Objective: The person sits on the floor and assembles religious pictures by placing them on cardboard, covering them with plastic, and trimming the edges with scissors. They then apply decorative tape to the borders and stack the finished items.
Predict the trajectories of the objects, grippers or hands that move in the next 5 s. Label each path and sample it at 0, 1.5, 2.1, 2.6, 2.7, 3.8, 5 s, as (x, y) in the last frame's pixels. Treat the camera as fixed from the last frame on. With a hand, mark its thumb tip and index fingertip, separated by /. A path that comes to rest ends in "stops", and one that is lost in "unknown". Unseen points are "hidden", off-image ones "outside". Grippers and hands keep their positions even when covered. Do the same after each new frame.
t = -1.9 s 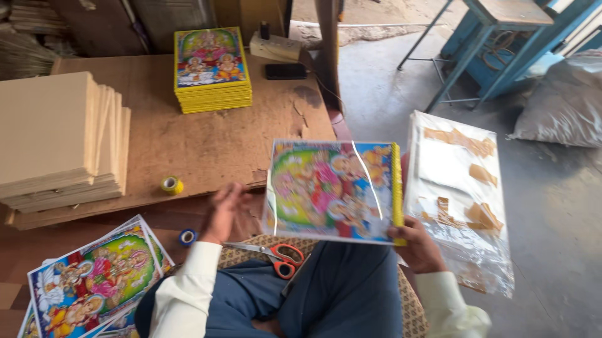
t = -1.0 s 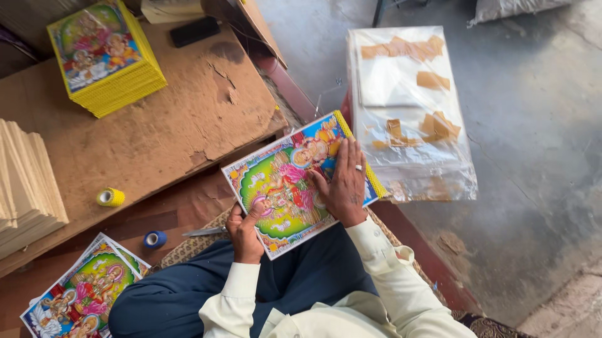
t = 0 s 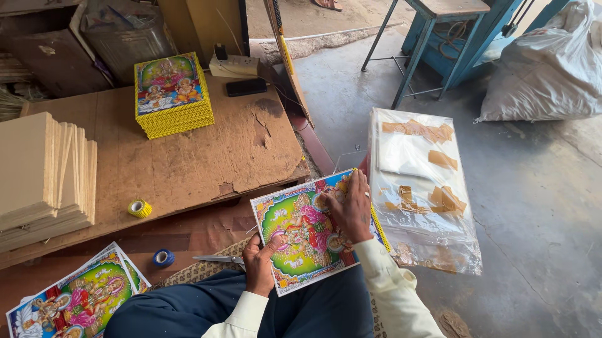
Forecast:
plastic-covered deity picture board with yellow edge: (318, 231) (323, 228) (317, 228) (301, 211) (300, 207) (266, 179) (275, 180)
left hand: (278, 237)/(279, 232) (279, 235)/(280, 229) (269, 233)/(271, 227) (252, 224)/(252, 216) (254, 221)/(255, 216) (264, 228)/(246, 216) (258, 234)/(241, 215)
right hand: (325, 195)/(358, 171) (391, 201)/(391, 192) (375, 186)/(364, 185) (378, 217)/(368, 224) (381, 216)/(371, 221) (292, 262)/(296, 242) (288, 273)/(299, 251)

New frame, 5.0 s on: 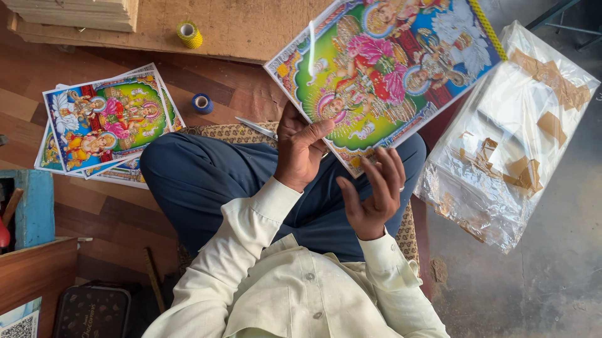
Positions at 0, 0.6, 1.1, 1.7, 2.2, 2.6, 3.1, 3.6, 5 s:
plastic-covered deity picture board with yellow edge: (384, 68) (358, 63) (323, 43) (289, 22) (270, 34) (270, 38) (272, 33) (271, 29) (271, 29)
yellow dotted tape roll: (190, 35) (190, 35) (190, 35) (190, 35) (190, 35) (190, 35) (190, 35) (190, 35) (283, 111)
left hand: (329, 124)/(315, 93) (291, 101)/(298, 90) (247, 98)/(244, 88) (237, 95)/(231, 77) (246, 91)/(234, 78) (275, 106)/(251, 81) (273, 106)/(253, 82) (210, 53)/(187, 29) (290, 125)/(285, 117)
right hand: (343, 178)/(369, 162) (354, 159)/(349, 149) (355, 136)/(350, 122) (353, 106)/(347, 93) (326, 78)/(322, 75) (313, 101)/(325, 75) (317, 96)/(329, 73) (335, 83)/(343, 74) (300, 112)/(299, 111)

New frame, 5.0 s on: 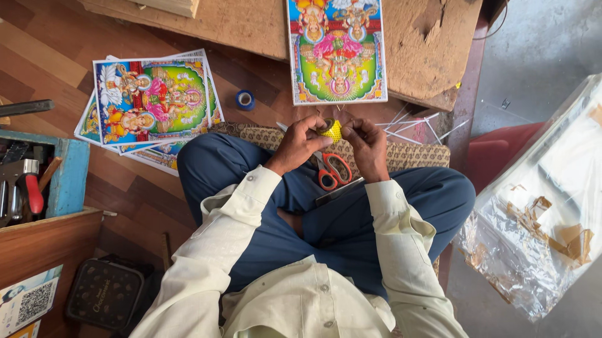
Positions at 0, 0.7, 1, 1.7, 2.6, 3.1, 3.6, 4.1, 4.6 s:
yellow dotted tape roll: (329, 131) (328, 130) (326, 126) (327, 129) (279, 107) (280, 104) (280, 104) (281, 104) (286, 109)
left hand: (331, 141)/(327, 132) (333, 144)/(325, 130) (333, 140)/(323, 129) (339, 142)/(331, 131) (294, 114)/(285, 112) (294, 114)/(289, 114) stops
right hand: (344, 130)/(343, 128) (345, 132)/(347, 130) (346, 131)/(351, 125) (343, 133)/(341, 131) (390, 112)/(387, 117) (390, 112)/(386, 117) (390, 111)/(388, 116) stops

